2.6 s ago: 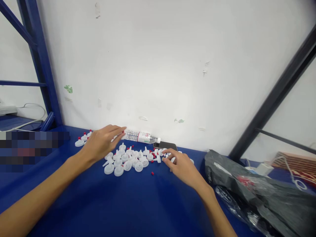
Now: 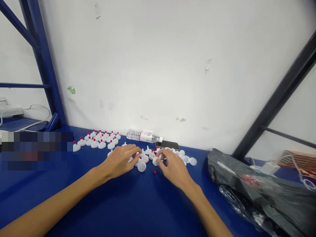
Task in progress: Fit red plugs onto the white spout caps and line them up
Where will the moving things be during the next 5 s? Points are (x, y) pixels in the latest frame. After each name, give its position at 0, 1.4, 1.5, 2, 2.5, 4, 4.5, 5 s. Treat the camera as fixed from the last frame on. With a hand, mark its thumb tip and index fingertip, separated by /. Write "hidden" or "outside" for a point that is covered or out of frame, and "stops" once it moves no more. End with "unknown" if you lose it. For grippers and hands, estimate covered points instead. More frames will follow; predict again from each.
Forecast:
white spout cap: (156, 161) (158, 162) (158, 162) (155, 159) (155, 157) hidden (87, 148) (86, 148)
small red plug: (155, 172) (150, 161) (150, 161) (148, 159) (149, 156) hidden hidden hidden
left hand: (139, 154)/(141, 155) (149, 163)/(153, 161) (149, 163)/(153, 161) (149, 162)/(151, 157) (150, 157)/(152, 155) unknown
right hand: (159, 159)/(157, 158) (159, 161)/(158, 159) (159, 161)/(158, 158) (154, 159)/(153, 155) (158, 156)/(153, 152) (168, 145)/(163, 148) (164, 148)/(161, 151) (157, 162)/(155, 159)

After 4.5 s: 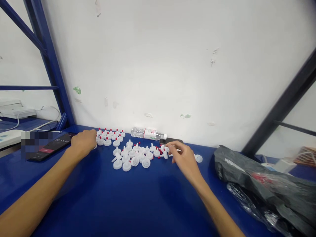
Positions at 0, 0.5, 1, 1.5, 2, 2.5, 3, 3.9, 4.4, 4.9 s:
white spout cap: hidden hidden hidden hidden hidden (166, 155) (157, 155) hidden hidden (99, 147)
small red plug: hidden (159, 157) (156, 157) (153, 157) (150, 152) (149, 153) (150, 153) (130, 131) hidden hidden
left hand: (102, 138)/(97, 136) (120, 130)/(118, 134) (143, 149)/(144, 150) (150, 160)/(155, 156) (147, 155)/(152, 150) (148, 154)/(151, 152) (148, 154)/(151, 152) (130, 132)/(130, 132) unknown
right hand: (169, 145)/(165, 147) (162, 159)/(160, 156) (157, 163)/(156, 164) (154, 157)/(153, 160) (163, 150)/(158, 149) (167, 158)/(168, 153) (155, 159)/(162, 156) (167, 143)/(166, 142) (166, 146)/(166, 145) (167, 149)/(164, 147)

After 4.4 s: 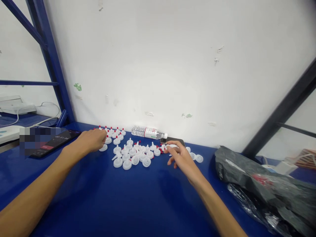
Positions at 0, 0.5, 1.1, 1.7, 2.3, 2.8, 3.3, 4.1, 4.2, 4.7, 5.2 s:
white spout cap: (146, 161) (146, 161) (146, 161) (146, 164) (155, 168) (148, 174) (142, 165) (140, 162) (140, 162) (142, 165) (146, 171)
small red plug: hidden hidden hidden hidden hidden hidden hidden (150, 157) (151, 158) (154, 159) (157, 160)
right hand: (167, 145)/(167, 144) (168, 148)/(165, 146) (168, 148)/(165, 147) (150, 166)/(147, 161) (164, 161)/(157, 161) (158, 160)/(154, 155) (157, 161)/(152, 156) (157, 160)/(151, 157) (157, 160)/(152, 155) (158, 159)/(154, 154) (160, 160)/(160, 161)

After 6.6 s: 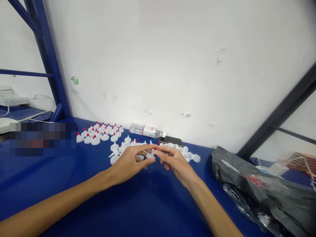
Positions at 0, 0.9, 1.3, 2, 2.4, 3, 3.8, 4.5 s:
white spout cap: (150, 155) (118, 128) (106, 139) hidden hidden (105, 142) stops
white spout cap: (156, 151) (156, 151) (156, 151) (156, 151) (156, 151) (155, 160) (161, 158) (159, 159)
small red plug: (155, 149) (122, 122) hidden hidden hidden (105, 137) stops
left hand: (155, 159)/(159, 146) (125, 130)/(123, 123) (106, 145)/(107, 139) (115, 136)/(115, 134) (135, 143)/(135, 146) (141, 147)/(144, 148) (156, 153)/(155, 156) (150, 151)/(147, 155)
right hand: (156, 151)/(152, 149) (166, 140)/(158, 142) (166, 141)/(157, 144) (167, 141)/(160, 146) (162, 152)/(158, 143) (158, 154)/(157, 156) (163, 152)/(163, 155) (162, 154)/(162, 156)

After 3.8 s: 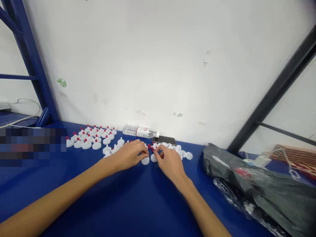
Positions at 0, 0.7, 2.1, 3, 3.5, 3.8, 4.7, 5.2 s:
white spout cap: (154, 158) (152, 159) (154, 152) (122, 144) (106, 140) (105, 141) (104, 144) (102, 145)
small red plug: hidden (153, 150) (151, 148) (121, 120) hidden hidden hidden hidden
left hand: (148, 154)/(147, 156) (142, 152)/(140, 156) (151, 149)/(154, 149) (124, 124)/(124, 122) (110, 138)/(107, 138) (108, 139)/(106, 139) (107, 141)/(105, 140) (103, 143)/(102, 142)
right hand: (156, 152)/(156, 155) (155, 154)/(154, 156) (150, 151)/(153, 148) (158, 141)/(161, 136) (159, 142)/(160, 138) (158, 143)/(159, 139) (155, 146)/(155, 143) (154, 147)/(153, 145)

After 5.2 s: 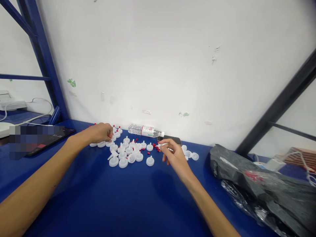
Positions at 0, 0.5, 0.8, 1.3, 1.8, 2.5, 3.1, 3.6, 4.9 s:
white spout cap: hidden hidden hidden (160, 148) (152, 148) (157, 148) (165, 142) (165, 143) (153, 148)
left hand: (110, 141)/(109, 140) (110, 143)/(110, 142) (116, 139)/(116, 136) (117, 142)/(114, 144) (152, 141)/(150, 145) (126, 142)/(121, 144) (151, 170)/(142, 174) (119, 138)/(115, 141) (149, 149)/(150, 147)
right hand: (161, 146)/(160, 145) (161, 147)/(158, 147) (163, 148)/(159, 146) (161, 150)/(157, 150) (152, 150)/(153, 140) (156, 149)/(155, 146) (165, 142)/(164, 139) (164, 143)/(164, 139) (153, 151)/(152, 144)

